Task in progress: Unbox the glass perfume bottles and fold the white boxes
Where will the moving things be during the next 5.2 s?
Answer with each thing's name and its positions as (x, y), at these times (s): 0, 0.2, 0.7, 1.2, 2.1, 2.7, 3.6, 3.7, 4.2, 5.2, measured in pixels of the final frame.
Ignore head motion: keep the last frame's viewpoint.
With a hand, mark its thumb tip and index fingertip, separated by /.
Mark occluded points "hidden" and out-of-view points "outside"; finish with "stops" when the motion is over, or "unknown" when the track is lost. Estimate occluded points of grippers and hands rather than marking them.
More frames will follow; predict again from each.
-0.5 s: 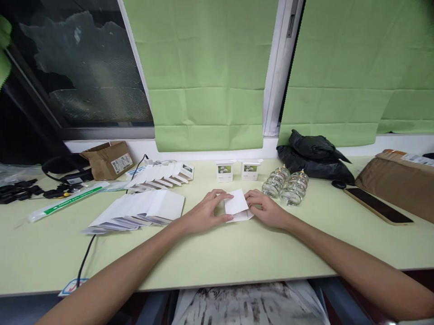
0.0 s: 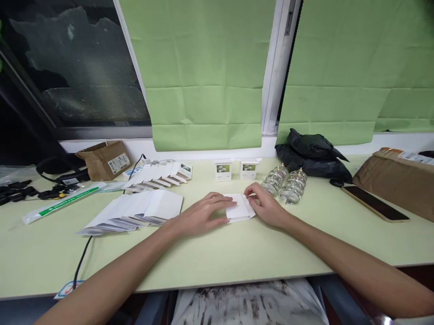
white cardboard box: (238, 207) (238, 207) (232, 206) (229, 196) (226, 193) (231, 195) (235, 200) (234, 198) (237, 195) (233, 193)
left hand: (229, 222)/(238, 205) (227, 224)/(236, 210) (228, 210)/(226, 212) (228, 201)/(224, 192) (231, 204)/(230, 196) (234, 208)/(234, 199) (231, 198)/(236, 202) (229, 195)/(234, 202) (233, 204)/(240, 200) (228, 205)/(234, 196)
right hand: (252, 199)/(246, 196) (251, 196)/(249, 194) (242, 202)/(243, 201) (243, 200)/(242, 188) (244, 200)/(240, 202) (242, 205)/(239, 201) (244, 198)/(244, 206) (245, 195)/(247, 206) (248, 188)/(248, 197) (246, 196)/(241, 189)

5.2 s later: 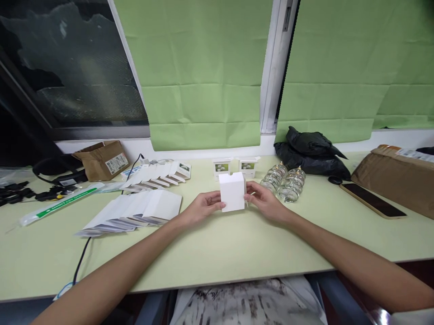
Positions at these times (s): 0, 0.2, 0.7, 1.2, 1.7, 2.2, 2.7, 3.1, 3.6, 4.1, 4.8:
left hand: (227, 205)/(233, 195) (227, 205)/(233, 197) (227, 205)/(226, 195) (226, 205)/(227, 195) (226, 201)/(228, 195) (226, 202)/(228, 202) (226, 202)/(227, 201) (228, 205)/(226, 198) (229, 206)/(229, 197) (228, 203)/(225, 187) (224, 201)/(229, 190)

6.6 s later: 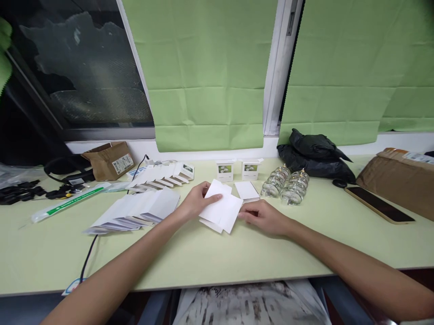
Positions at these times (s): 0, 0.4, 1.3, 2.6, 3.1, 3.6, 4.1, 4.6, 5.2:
white cardboard box: (221, 207) (234, 205) (233, 191) (238, 194) (231, 191) (234, 196) (239, 192) (236, 191) (238, 196)
left hand: (223, 196)/(216, 194) (228, 195)/(227, 193) (233, 204)/(222, 183) (239, 209)/(237, 199) (233, 204)/(232, 199) (240, 208)/(239, 198) (240, 209)/(237, 204) (239, 211)/(238, 203) (242, 216)/(241, 208)
right hand: (240, 216)/(243, 224) (244, 206)/(240, 207) (243, 208)/(241, 198) (247, 198)/(246, 193) (247, 200)/(245, 202) (244, 205)/(251, 205) (242, 205)/(242, 209) (246, 199)/(254, 212) (253, 189)/(261, 209)

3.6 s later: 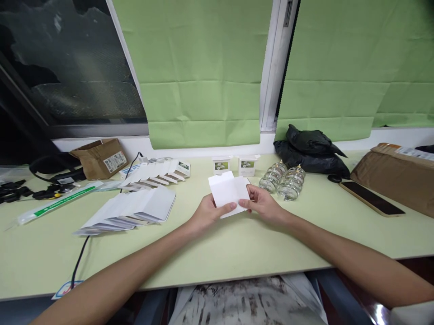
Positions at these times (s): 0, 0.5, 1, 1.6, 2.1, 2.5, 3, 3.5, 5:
left hand: (237, 204)/(236, 195) (236, 206)/(234, 201) (236, 208)/(234, 199) (238, 212)/(237, 205) (237, 209)/(236, 203) (237, 209)/(239, 201) (240, 216)/(238, 202) (241, 218)/(241, 211) (239, 215)/(238, 203)
right hand: (240, 202)/(247, 201) (239, 201)/(239, 205) (243, 196)/(251, 208) (249, 185)/(258, 206) (241, 201)/(244, 210) (242, 200)/(242, 208) (241, 201)/(241, 208) (246, 190)/(254, 204) (245, 192)/(245, 205)

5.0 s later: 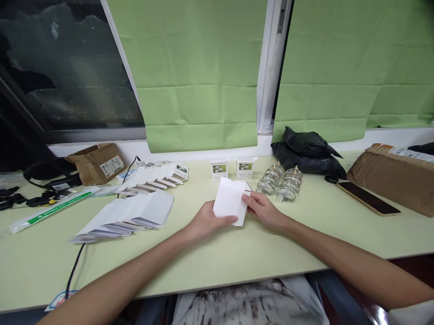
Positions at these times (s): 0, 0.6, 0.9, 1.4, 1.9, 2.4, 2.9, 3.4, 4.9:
white cardboard box: (231, 200) (228, 197) (228, 198) (228, 199) (228, 199) (228, 197) (230, 194) (242, 185) (246, 197)
small white box with green picture: (219, 170) (219, 170) (219, 170) (219, 170) (219, 170) (219, 170) (219, 170) (219, 170) (225, 193)
left hand: (237, 218)/(236, 206) (235, 212)/(231, 199) (235, 213)/(232, 202) (236, 213)/(233, 205) (235, 213)/(233, 204) (230, 203)/(232, 202) (231, 207)/(234, 195) (221, 175)/(204, 163) (219, 200)/(222, 190)
right hand: (243, 195)/(243, 208) (239, 202)/(235, 205) (239, 202)/(234, 204) (239, 203)/(232, 204) (239, 202)/(233, 205) (239, 200)/(237, 205) (241, 198)/(240, 197) (250, 187)/(250, 185) (256, 196)/(256, 187)

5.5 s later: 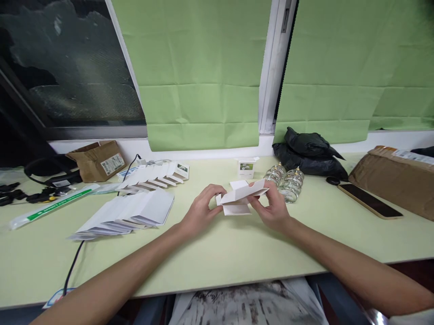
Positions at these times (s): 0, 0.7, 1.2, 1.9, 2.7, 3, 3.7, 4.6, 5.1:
white cardboard box: (244, 196) (242, 196) (241, 195) (242, 201) (242, 203) (242, 203) (238, 207) (236, 209) (236, 210)
left hand: (222, 205)/(227, 195) (223, 205)/(229, 196) (224, 209)/(230, 194) (225, 209)/(231, 195) (228, 216)/(232, 194) (227, 213)/(230, 195) (225, 213)/(233, 197) (221, 211)/(230, 197) (221, 212)/(229, 198)
right hand: (250, 198)/(251, 190) (250, 195)/(251, 189) (249, 196)/(250, 189) (248, 202)/(246, 191) (249, 202)/(248, 195) (249, 201)/(248, 194) (247, 206)/(242, 194) (246, 204)/(239, 201) (246, 205)/(241, 207)

